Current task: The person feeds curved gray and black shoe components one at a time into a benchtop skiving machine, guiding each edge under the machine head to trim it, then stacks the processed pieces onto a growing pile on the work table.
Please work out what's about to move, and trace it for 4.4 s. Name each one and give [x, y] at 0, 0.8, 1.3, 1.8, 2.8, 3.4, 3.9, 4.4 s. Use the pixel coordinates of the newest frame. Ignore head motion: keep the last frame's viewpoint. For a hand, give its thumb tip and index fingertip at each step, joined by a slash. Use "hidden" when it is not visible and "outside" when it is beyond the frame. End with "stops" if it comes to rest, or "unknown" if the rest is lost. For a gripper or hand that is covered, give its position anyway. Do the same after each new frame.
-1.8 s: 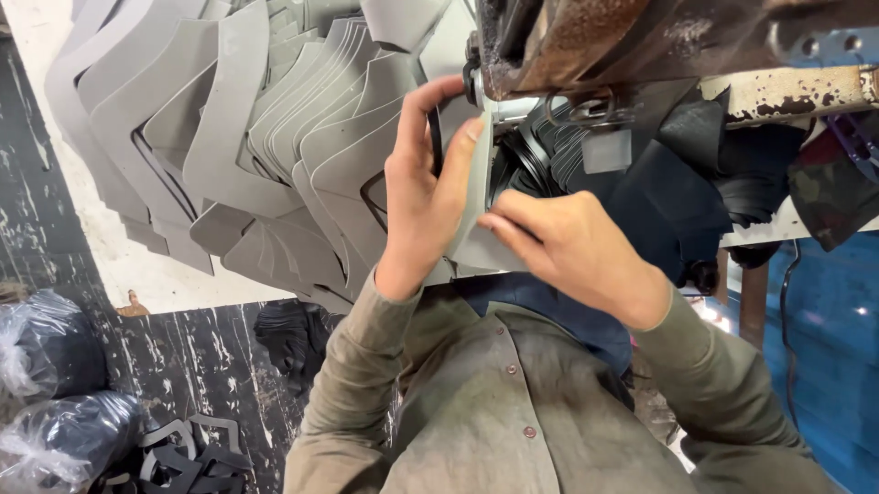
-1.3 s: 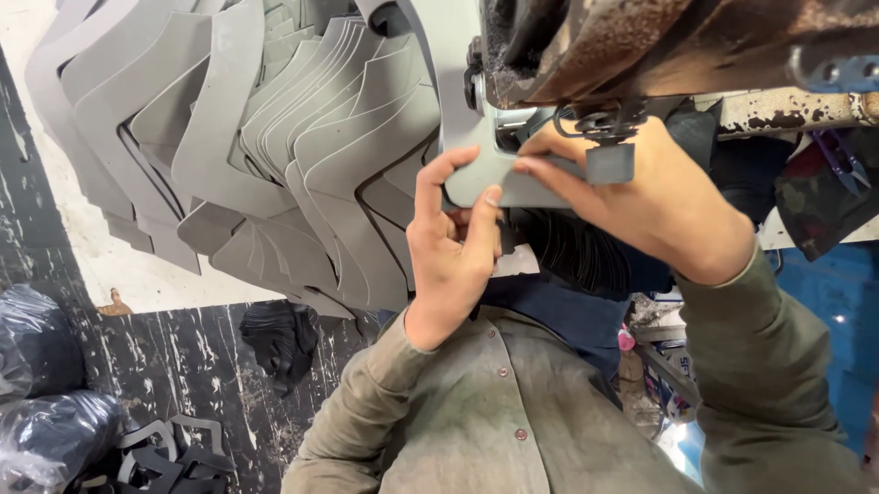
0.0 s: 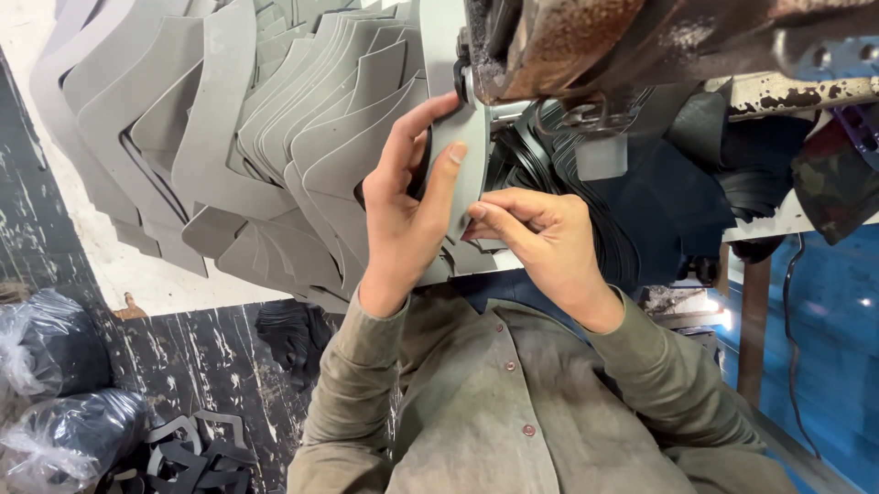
gray curved shoe piece with black backing: [460, 130] [435, 38] [436, 74] stops
gray curved shoe piece: hidden hidden [348, 144] [283, 216] [410, 274] [477, 287] [463, 233] [451, 231]
black curved shoe piece: hidden hidden [660, 160] [681, 144] hidden [464, 369] [429, 196] [421, 175]
left hand: [457, 147]/[446, 97] [452, 84]/[434, 54] [369, 155]/[340, 112] [277, 204]/[260, 187] [387, 277]/[409, 254] [458, 221]/[474, 175] [467, 190]/[464, 150] [458, 165]/[452, 131]
right hand: [487, 207]/[470, 206] [499, 142]/[484, 140] [650, 182]/[662, 189] [703, 162]/[714, 160] [451, 319]/[447, 305] [512, 336]/[497, 326] [456, 292]/[451, 286] [448, 294]/[444, 287]

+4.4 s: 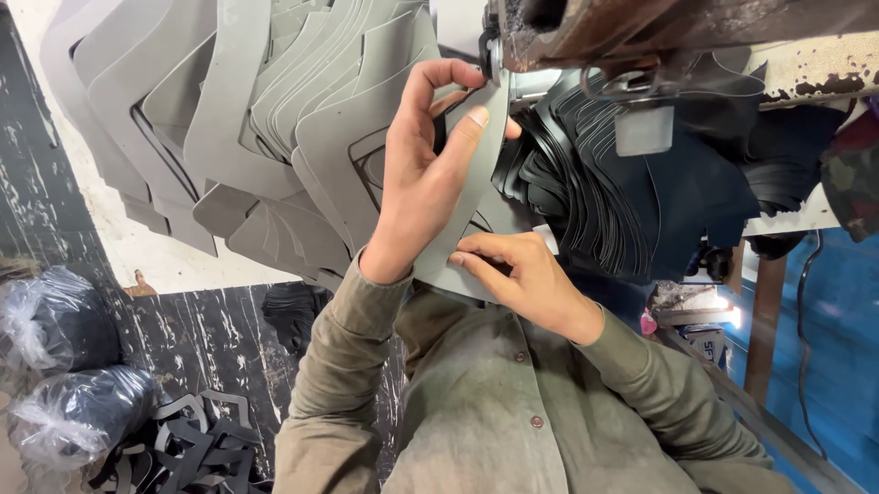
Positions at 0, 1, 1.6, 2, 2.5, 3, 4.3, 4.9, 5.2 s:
gray curved shoe piece: [470, 192] [495, 163] [489, 134] [493, 133] [487, 129] [512, 108] [473, 118] [474, 92] [454, 21]
black curved shoe piece: [441, 133] [446, 50] [506, 193] [533, 193] [524, 178] [524, 151] hidden hidden hidden
left hand: [482, 117]/[478, 79] [496, 132]/[483, 90] [498, 162]/[481, 113] [504, 166]/[487, 118] [495, 149]/[474, 102] [482, 92]/[470, 54] [461, 132]/[464, 76] [472, 102]/[468, 53] [474, 66]/[461, 32]
right hand: [461, 262]/[458, 255] [520, 206]/[514, 198] [531, 143]/[527, 130] [537, 148]/[536, 132] [545, 129]/[568, 114] [563, 114]/[565, 93] [504, 131]/[489, 128] [509, 120]/[495, 118] [514, 117]/[497, 113]

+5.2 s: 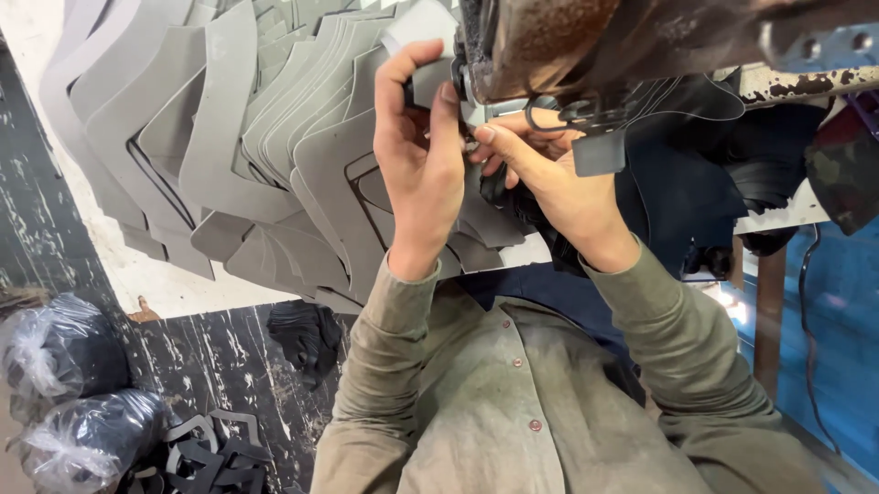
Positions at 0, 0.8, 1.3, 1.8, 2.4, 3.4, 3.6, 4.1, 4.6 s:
gray curved shoe piece: [429, 48] [430, 70] [430, 70] [430, 70] [430, 70] [430, 70] hidden hidden hidden
gray curved shoe piece: hidden [325, 150] [269, 218] [331, 250] [445, 286] [452, 208] [454, 200] [457, 198] [466, 182]
black curved shoe piece: hidden [692, 110] [695, 132] [516, 210] [442, 360] [421, 158] [418, 135] [428, 279] [446, 228]
left hand: [451, 89]/[437, 58] [306, 164]/[282, 162] [248, 219]/[247, 202] [303, 265]/[310, 256] [396, 216]/[438, 194] [461, 148]/[458, 115] [462, 119]/[451, 89] [472, 127]/[454, 92] [479, 202]/[457, 155]
right hand: [493, 135]/[478, 132] [678, 149]/[680, 170] [663, 184]/[684, 182] [519, 253]/[511, 246] [484, 317]/[482, 308] [442, 275]/[445, 272] [448, 265]/[449, 267] [472, 248]/[471, 244] [501, 180]/[497, 175]

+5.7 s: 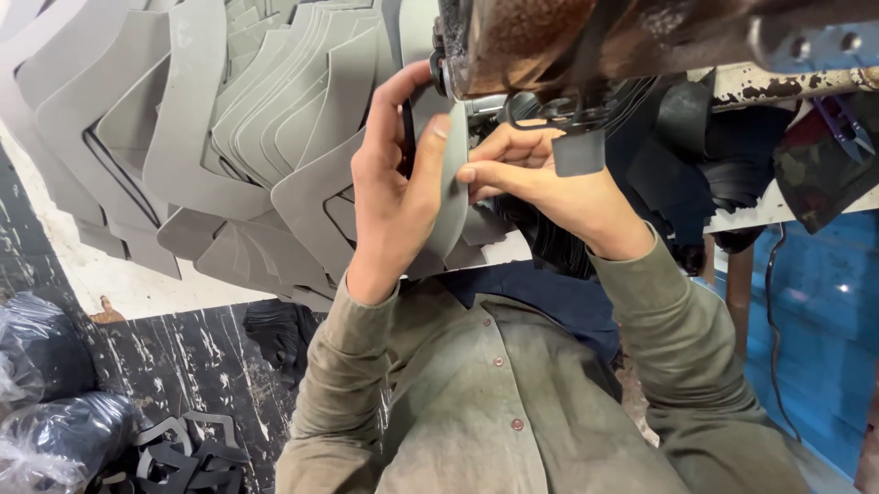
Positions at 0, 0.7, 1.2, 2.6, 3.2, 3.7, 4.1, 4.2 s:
gray curved shoe piece: [450, 165] [434, 123] [417, 40] [381, 92] stops
gray curved shoe piece: hidden hidden hidden hidden [282, 201] [334, 233] [404, 304] [416, 298]
black curved shoe piece: hidden hidden hidden [598, 180] [475, 205] [396, 238] [374, 307] [392, 314]
left hand: [440, 117]/[426, 64] [433, 137]/[425, 86] [431, 54]/[425, 28] [312, 49]/[290, 35] [282, 223]/[243, 200] [324, 272]/[326, 271] [346, 227]/[393, 207] [353, 218]/[407, 198]
right hand: [474, 170]/[463, 172] [468, 142]/[458, 143] [486, 120]/[475, 115] [610, 214]/[612, 211] [469, 246]/[463, 241] [389, 293]/[388, 276] [449, 336]/[443, 328] [464, 330]/[460, 323]

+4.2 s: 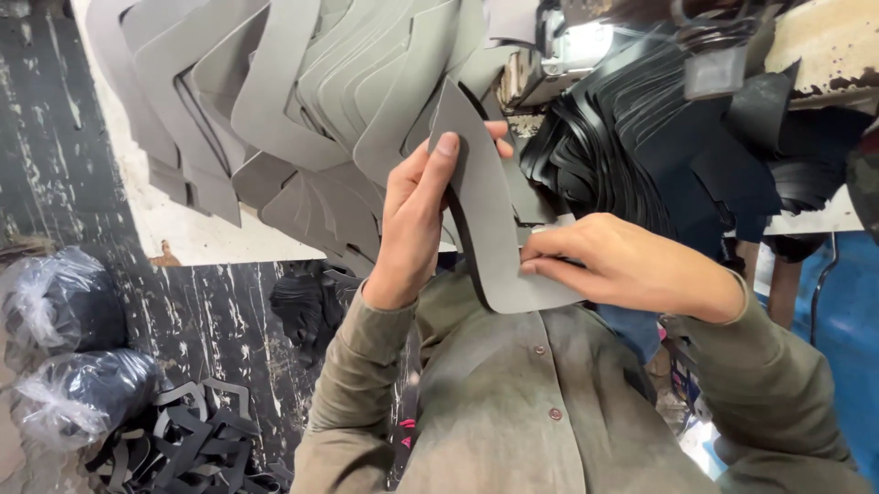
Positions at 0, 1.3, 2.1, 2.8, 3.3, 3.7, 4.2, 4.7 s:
gray curved shoe piece: [490, 233] [496, 156] [506, 161] [519, 137] [547, 88] [530, 119] [516, 126] [507, 88]
black curved shoe piece: [464, 247] [480, 76] [487, 80] [503, 162] [602, 111] hidden hidden hidden
left hand: [448, 140]/[495, 131] [522, 60]/[525, 37] [534, 84]/[524, 31] [541, 138]/[523, 82] [530, 85]/[511, 29] [532, 57]/[520, 2] [526, 64]/[517, 8] [519, 88]/[520, 37]
right hand: [531, 273]/[523, 269] [495, 218]/[492, 217] [519, 204]/[512, 199] [568, 123]/[566, 116] [621, 59]/[617, 52] [563, 127]/[550, 127] [552, 120]/[536, 121] [552, 103]/[536, 107]

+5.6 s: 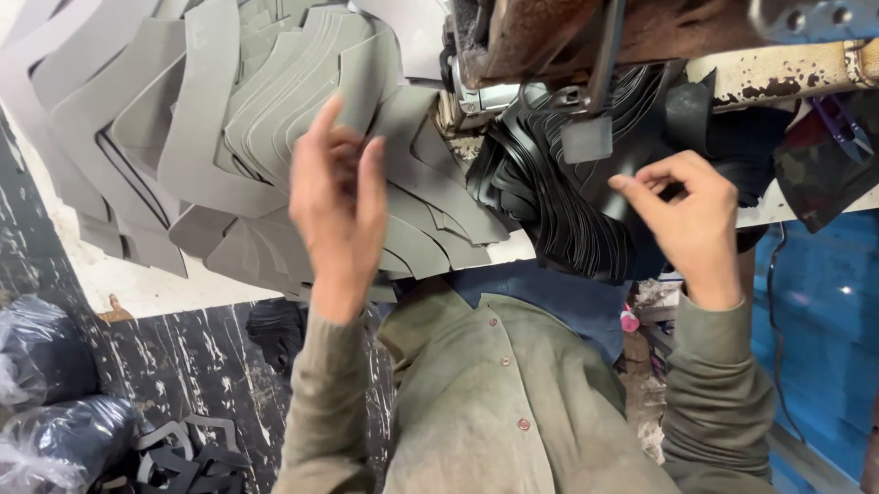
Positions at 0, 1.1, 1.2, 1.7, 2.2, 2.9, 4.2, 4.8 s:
gray curved shoe piece: [354, 103] [382, 227] [411, 254] [423, 253] [425, 256] [442, 279] [435, 205] [437, 204]
black curved shoe piece: [629, 178] [375, 308] [407, 319] [421, 314] [421, 317] [436, 317] [398, 145] [397, 139]
left hand: [375, 141]/[331, 93] [360, 245]/[362, 238] [387, 239]/[392, 235] [412, 235]/[417, 230] [411, 241]/[418, 236] [403, 210]/[432, 191] [440, 142]/[420, 100] [441, 128]/[419, 94]
right hand: [616, 181]/[642, 180] [414, 276]/[412, 264] [442, 288]/[442, 281] [464, 307]/[460, 299] [463, 310]/[465, 295] [476, 311]/[478, 302] [443, 265]/[442, 262] [459, 240]/[454, 234]

